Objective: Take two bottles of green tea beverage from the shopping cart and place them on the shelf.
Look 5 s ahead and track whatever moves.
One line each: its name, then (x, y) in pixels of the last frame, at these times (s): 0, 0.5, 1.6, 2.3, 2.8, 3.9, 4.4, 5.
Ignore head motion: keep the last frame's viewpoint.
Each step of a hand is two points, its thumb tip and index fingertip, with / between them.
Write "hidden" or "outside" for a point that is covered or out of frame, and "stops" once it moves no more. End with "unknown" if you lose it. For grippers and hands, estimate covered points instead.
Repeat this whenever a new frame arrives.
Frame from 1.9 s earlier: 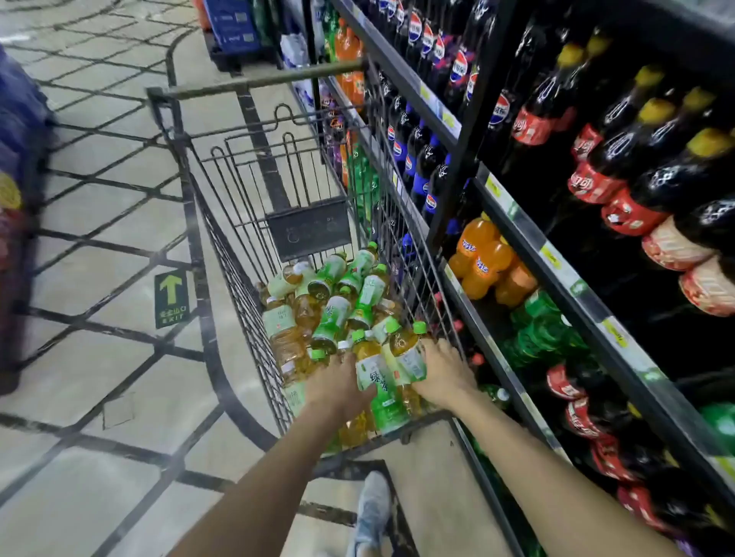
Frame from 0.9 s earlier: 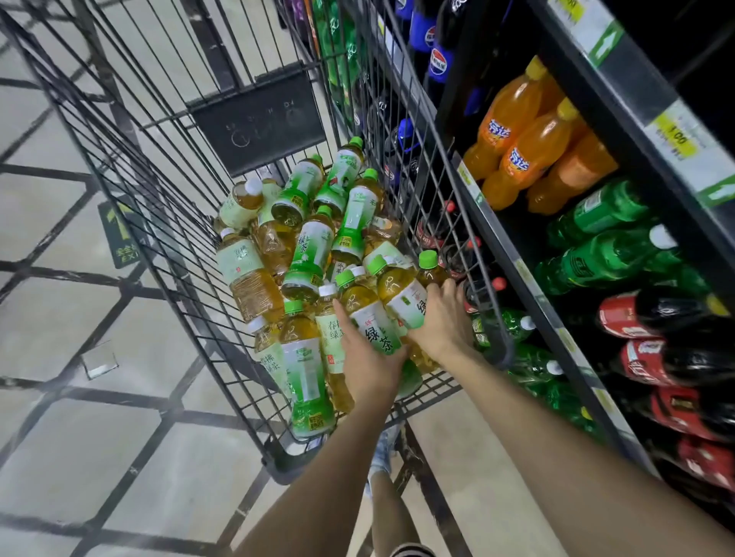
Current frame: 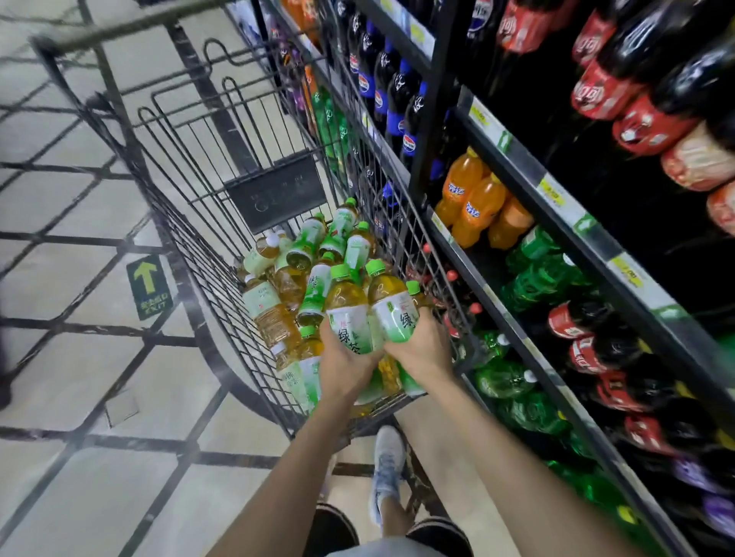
green tea bottle with green cap: (350, 324) (347, 285) hidden hidden hidden hidden hidden hidden
green tea bottle with green cap: (395, 315) (418, 318) hidden hidden hidden hidden hidden hidden
left hand: (386, 347)/(338, 323) (378, 330)/(330, 278) unknown
right hand: (383, 345)/(414, 318) (387, 343)/(427, 332) unknown

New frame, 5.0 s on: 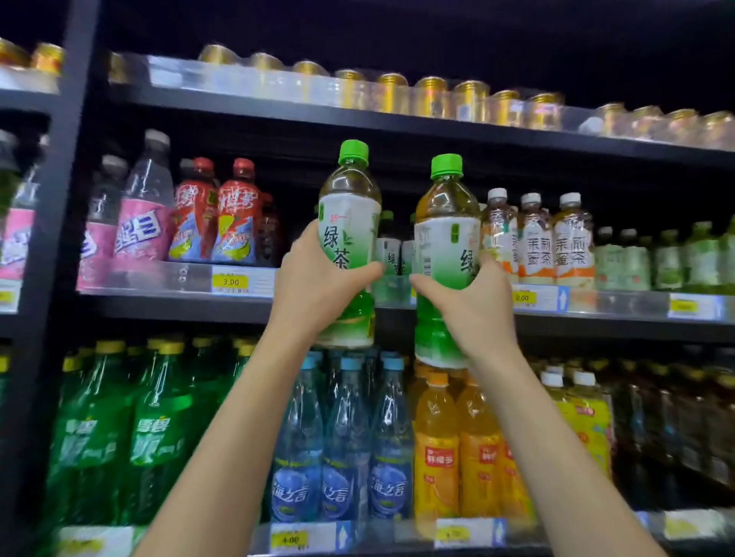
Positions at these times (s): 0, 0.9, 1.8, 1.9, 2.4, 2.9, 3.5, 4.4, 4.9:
green tea bottle with green cap: (348, 241) (388, 187) (401, 227) (399, 230) (391, 232) (394, 234) (395, 241) stops
green tea bottle with green cap: (447, 258) (450, 189) (445, 225) (443, 231) (447, 235) (442, 237) (431, 242) stops
left hand: (387, 265)/(356, 239) (419, 207)/(392, 191) (435, 262)/(387, 235) (435, 266)/(383, 240) (419, 257)/(361, 227) (401, 266)/(389, 255) (408, 274)/(381, 250) (408, 273)/(366, 229) (389, 249)/(367, 212)
right hand: (409, 277)/(438, 258) (416, 202)/(432, 192) (412, 255)/(435, 238) (410, 263)/(431, 245) (416, 260)/(445, 243) (430, 271)/(441, 250) (418, 276)/(434, 255) (417, 274)/(447, 234) (437, 251)/(442, 218)

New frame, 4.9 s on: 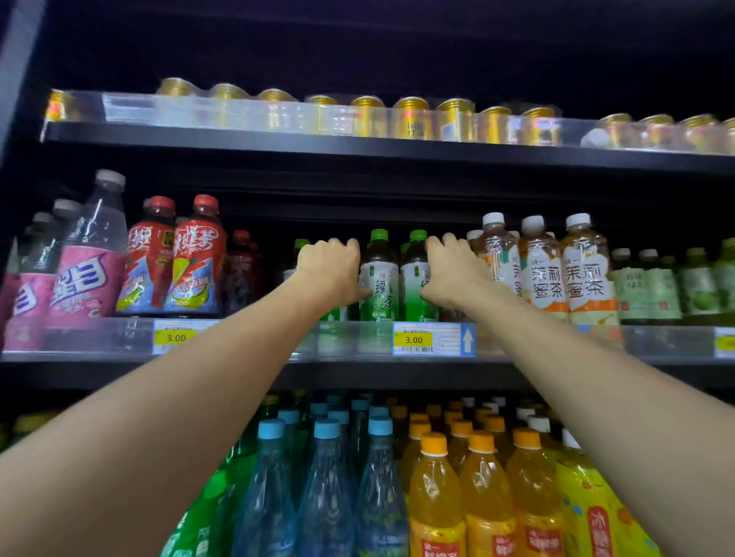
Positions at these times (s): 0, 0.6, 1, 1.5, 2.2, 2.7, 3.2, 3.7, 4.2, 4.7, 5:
left hand: (372, 286)/(347, 246) (361, 294)/(339, 237) (311, 360)/(280, 283) outside unknown
right hand: (428, 286)/(432, 248) (407, 297)/(411, 245) (359, 368)/(367, 297) outside/(59, 360) unknown

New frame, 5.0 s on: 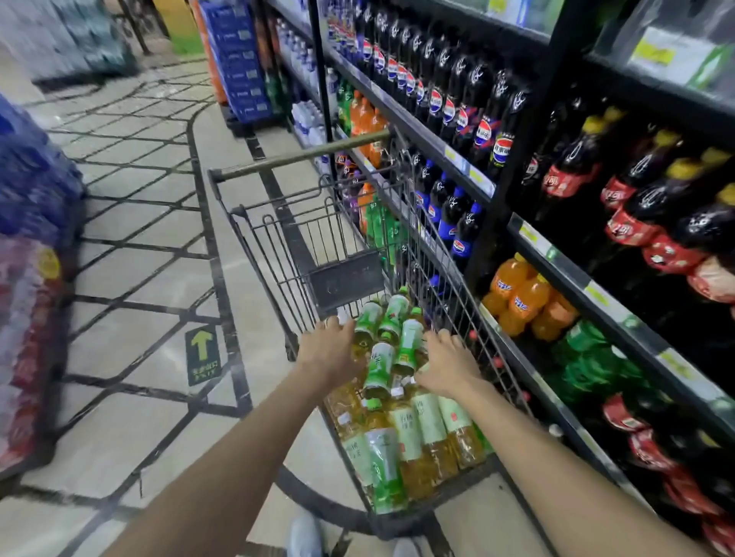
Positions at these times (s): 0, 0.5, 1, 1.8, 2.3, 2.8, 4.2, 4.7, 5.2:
green tea bottle with green cap: (379, 369) (379, 369) (379, 369) (381, 363) (382, 359) (382, 365) (515, 304) outside hidden
green tea bottle with green cap: (382, 457) (382, 457) (382, 457) (401, 420) (415, 391) (414, 391) (558, 382) outside hidden
left hand: (367, 356)/(351, 322) (376, 396)/(373, 363) (383, 410)/(372, 371) (382, 387)/(366, 364) (389, 370)/(372, 347) (397, 386)/(369, 370) (505, 377)/(496, 322) (720, 460)/(714, 312) unknown
right hand: (415, 374)/(426, 334) (403, 418)/(430, 399) (361, 458)/(394, 440) (390, 427)/(407, 416) (412, 386)/(436, 384) (397, 397)/(428, 389) (507, 374)/(571, 376) outside unknown

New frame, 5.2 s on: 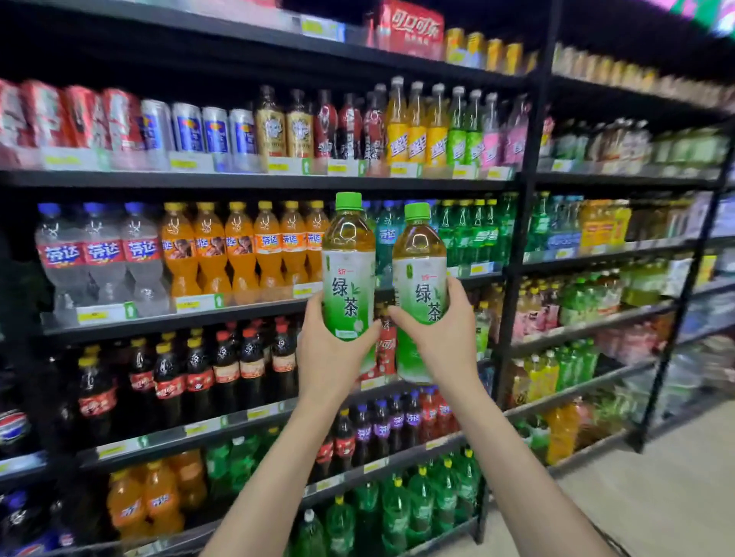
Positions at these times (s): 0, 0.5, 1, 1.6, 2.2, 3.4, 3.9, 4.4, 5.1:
green tea bottle with green cap: (348, 281) (525, 249) (624, 245) (646, 224) (652, 221) (620, 174) (606, 142) (609, 114) (570, 133)
green tea bottle with green cap: (419, 289) (630, 263) (734, 265) (707, 233) (701, 227) (650, 181) (633, 139) (618, 116) (586, 138)
left hand: (382, 324)/(340, 293) (560, 293)/(516, 261) (658, 282)/(607, 248) (665, 250)/(631, 224) (668, 242)/(644, 225) (627, 192)/(616, 178) (608, 161)/(601, 148) (608, 137)/(598, 122) (575, 156)/(562, 149)
right hand: (390, 309)/(424, 280) (592, 280)/(649, 252) (692, 275)/outside (676, 240)/(712, 223) (680, 236)/(704, 221) (635, 186)/(649, 177) (619, 145)/(632, 137) (606, 122)/(616, 115) (583, 155)/(569, 142)

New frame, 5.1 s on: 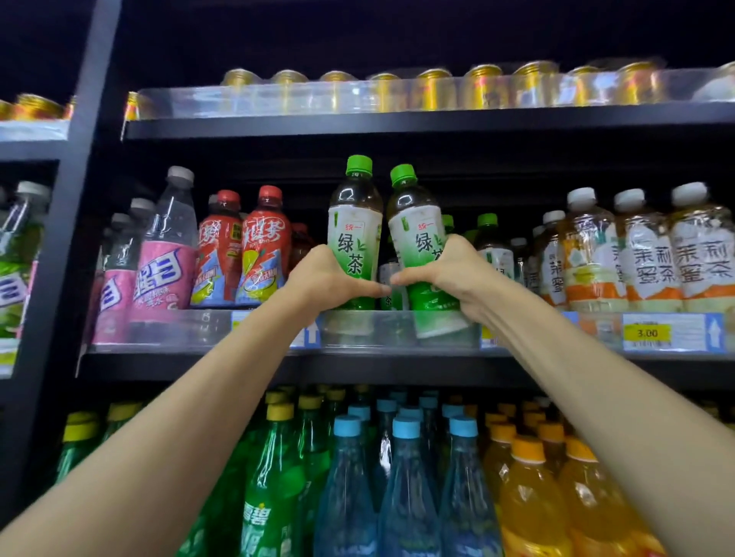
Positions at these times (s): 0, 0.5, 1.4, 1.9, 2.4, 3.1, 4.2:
green tea bottle with green cap: (354, 239) (358, 252) (363, 264) (365, 270) (364, 275) (364, 276) (403, 267)
green tea bottle with green cap: (419, 245) (414, 251) (412, 262) (406, 271) (401, 276) (400, 276) (450, 265)
left hand: (393, 295)/(369, 279) (390, 305)/(363, 299) (376, 302)/(361, 207) (375, 304)/(363, 220) (372, 307)/(361, 228) (369, 306)/(358, 226) (395, 275)/(369, 226)
right hand: (376, 292)/(412, 262) (375, 302)/(414, 262) (399, 303)/(410, 206) (401, 308)/(405, 222) (401, 306)/(399, 229) (401, 290)/(403, 227) (466, 276)/(463, 209)

